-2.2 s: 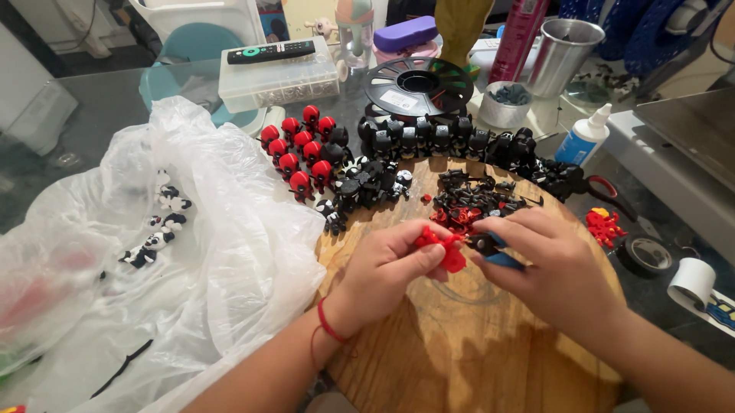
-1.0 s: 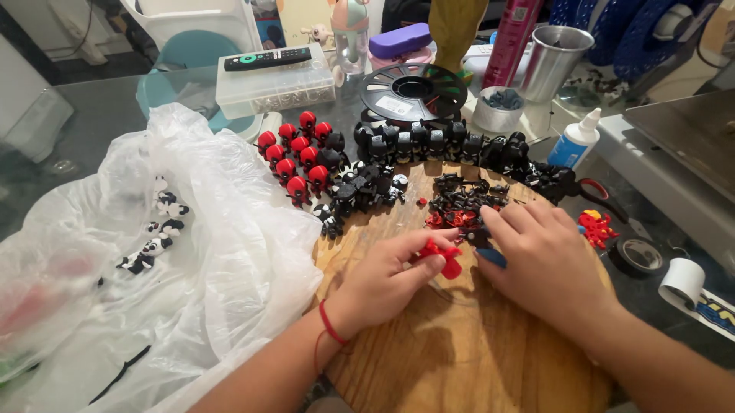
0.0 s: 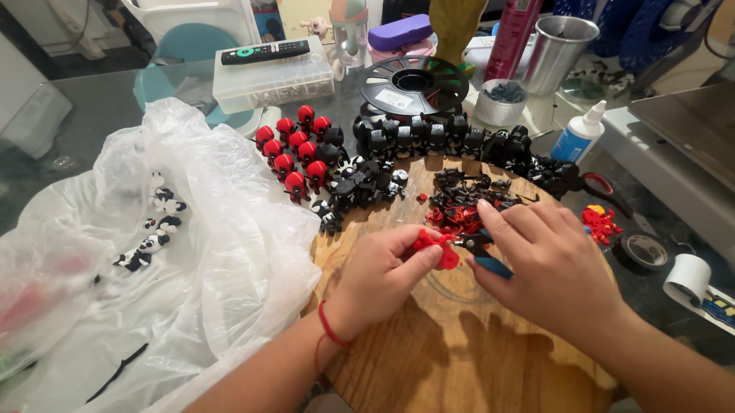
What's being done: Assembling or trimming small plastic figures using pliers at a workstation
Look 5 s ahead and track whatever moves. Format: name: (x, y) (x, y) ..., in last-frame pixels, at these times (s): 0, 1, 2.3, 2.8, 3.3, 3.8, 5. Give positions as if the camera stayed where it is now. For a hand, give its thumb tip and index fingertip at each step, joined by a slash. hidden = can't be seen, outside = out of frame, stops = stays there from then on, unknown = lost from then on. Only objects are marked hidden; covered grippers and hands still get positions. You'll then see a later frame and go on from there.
red plastic figure: (439, 249) (444, 249) (445, 250) (440, 244) (444, 246) (445, 249) (423, 239)
left hand: (443, 249)/(451, 257) (446, 249)/(457, 252) (450, 252)/(459, 256) (443, 245)/(452, 244) (444, 245)/(455, 244) (449, 247)/(459, 252) (419, 235)/(436, 240)
right hand: (473, 264)/(480, 204) (476, 268)/(484, 221) (479, 269)/(483, 230) (476, 259)/(487, 220) (475, 254)/(488, 217) (475, 267)/(482, 229) (483, 264)/(475, 211)

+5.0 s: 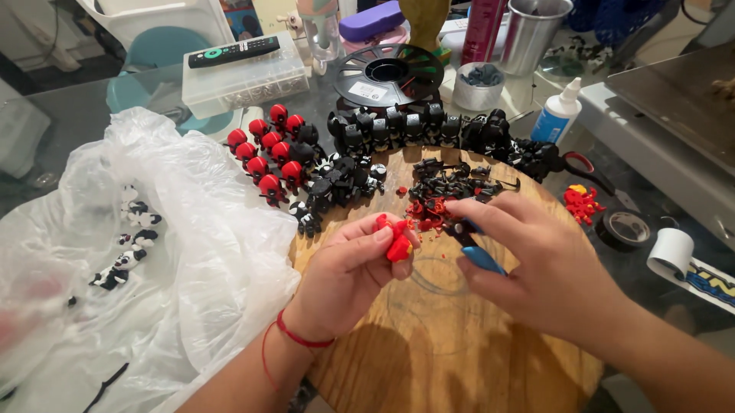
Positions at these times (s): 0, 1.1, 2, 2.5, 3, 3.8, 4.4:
red plastic figure: (396, 239) (418, 243) (423, 239) (425, 241) (427, 239) (419, 239) (416, 242)
left hand: (392, 234)/(410, 238) (414, 242)/(427, 235) (417, 241)/(431, 231) (422, 245)/(433, 233) (422, 242)/(438, 234) (419, 242)/(430, 239) (413, 248)/(414, 233)
right hand: (461, 259)/(448, 205) (465, 243)/(465, 195) (460, 238)/(470, 197) (463, 239)/(470, 197) (468, 238)/(465, 200) (452, 258)/(443, 210) (450, 276)/(436, 257)

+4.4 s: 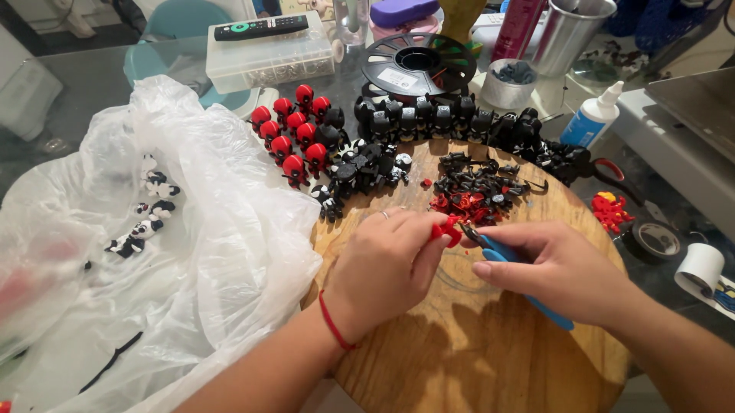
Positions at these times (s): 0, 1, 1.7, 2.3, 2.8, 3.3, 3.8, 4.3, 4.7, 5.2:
red plastic figure: (447, 232) (433, 231) (416, 216) (425, 224) (431, 231) (435, 235) (439, 234) (435, 227) (429, 216) (436, 219)
blue-handled cutting pliers: (498, 254) (485, 256) (531, 221) (519, 209) (491, 235) (491, 233) (492, 235) (504, 211) (508, 212) (515, 209)
left hand: (443, 238)/(445, 223) (433, 229)/(435, 239) (416, 211)/(419, 222) (431, 227)/(438, 229) (435, 235)/(443, 231) (435, 241)/(445, 231) (442, 239)/(449, 232) (440, 230)/(448, 221) (430, 219)/(441, 208) (441, 229)/(447, 206)
right hand: (474, 270)/(459, 251) (471, 267)/(448, 255) (513, 221)/(481, 217) (507, 219)/(514, 175) (475, 238)/(479, 192) (477, 237)/(477, 195) (476, 249)/(473, 206) (488, 234)/(491, 195) (488, 236)/(490, 186) (502, 219)/(490, 186)

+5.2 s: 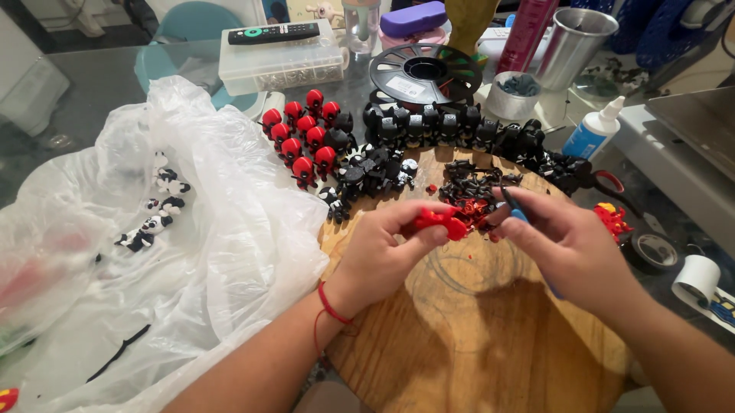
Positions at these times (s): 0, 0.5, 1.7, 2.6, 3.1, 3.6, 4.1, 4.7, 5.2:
red plastic figure: (441, 223) (438, 222) (449, 238) (447, 242) (422, 223) (416, 214) (420, 212) (421, 219) (432, 235)
blue-handled cutting pliers: (518, 216) (487, 251) (483, 246) (510, 223) (505, 215) (504, 215) (524, 217) (498, 252) (486, 261)
left hand: (446, 232)/(452, 210) (435, 231)/(449, 215) (447, 243)/(458, 254) (443, 248)/(450, 255) (431, 233)/(427, 242) (419, 230)/(410, 236) (425, 223)/(430, 218) (434, 229)/(437, 218) (438, 247)/(446, 233)
right hand: (505, 225)/(494, 193) (476, 279)/(474, 202) (479, 255)/(477, 221) (501, 232)/(503, 194) (495, 236)/(500, 191) (497, 236)/(503, 186) (534, 193)/(500, 202) (497, 292)/(479, 229) (491, 285)/(470, 234)

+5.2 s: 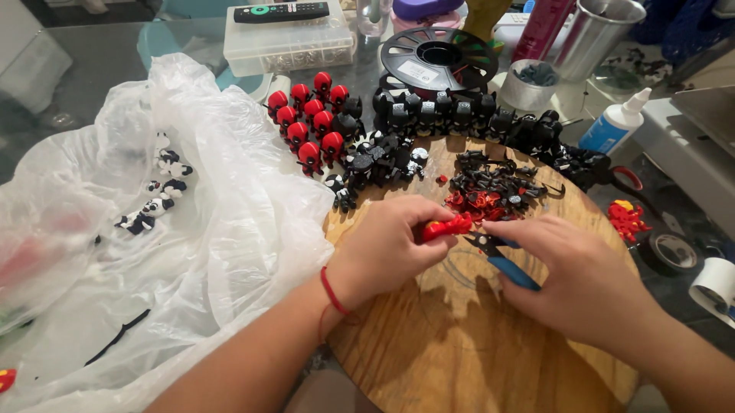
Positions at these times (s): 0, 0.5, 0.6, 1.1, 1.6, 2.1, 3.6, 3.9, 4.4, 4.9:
red plastic figure: (444, 227) (450, 228) (449, 227) (453, 232) (454, 234) (455, 237) (455, 233) (452, 223) (420, 203) (415, 202)
blue-handled cutting pliers: (500, 256) (503, 256) (502, 255) (502, 259) (503, 261) (502, 266) (501, 254) (515, 242) (521, 220) (527, 216)
left hand: (451, 240)/(459, 225) (461, 240)/(461, 228) (460, 239)/(461, 222) (461, 245)/(462, 228) (464, 245)/(463, 232) (464, 241)/(466, 242) (456, 222)/(446, 249) (449, 212)/(455, 234) (420, 186)/(393, 219) (416, 182)/(413, 219)
right hand: (503, 281)/(484, 228) (503, 279)/(489, 230) (503, 279)/(488, 229) (500, 280)/(486, 232) (497, 279)/(484, 233) (497, 290)/(478, 245) (501, 258)/(490, 235) (506, 244)/(503, 220) (505, 238)/(512, 192) (509, 233)/(514, 200)

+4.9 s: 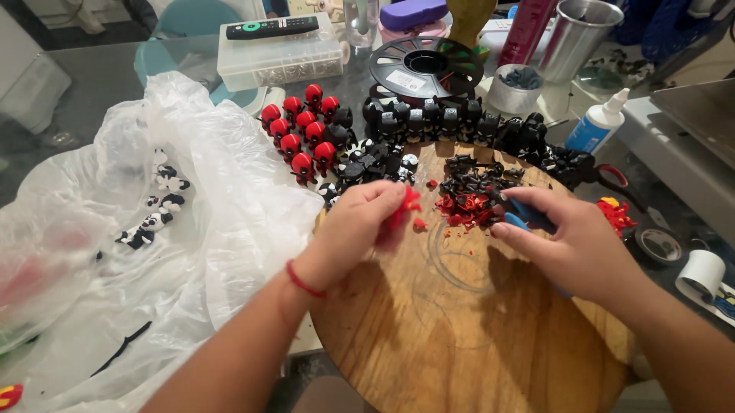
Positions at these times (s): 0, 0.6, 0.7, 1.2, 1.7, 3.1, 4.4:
red plastic figure: (405, 206) (449, 226) (466, 242) (445, 216) (434, 202) (437, 221) (432, 217)
blue-handled cutting pliers: (514, 216) (510, 224) (504, 229) (518, 214) (496, 247) (495, 240) (510, 223)
left hand: (405, 188)/(403, 223) (445, 217)/(461, 217) (462, 241)/(467, 252) (436, 206)/(440, 231) (431, 209)/(441, 209) (440, 226)/(450, 223) (434, 222)/(446, 219)
right hand: (498, 233)/(502, 201) (498, 239)/(505, 197) (494, 244)/(497, 200) (504, 220)/(498, 204) (478, 268)/(476, 226) (481, 260)/(472, 216) (499, 232)/(497, 191)

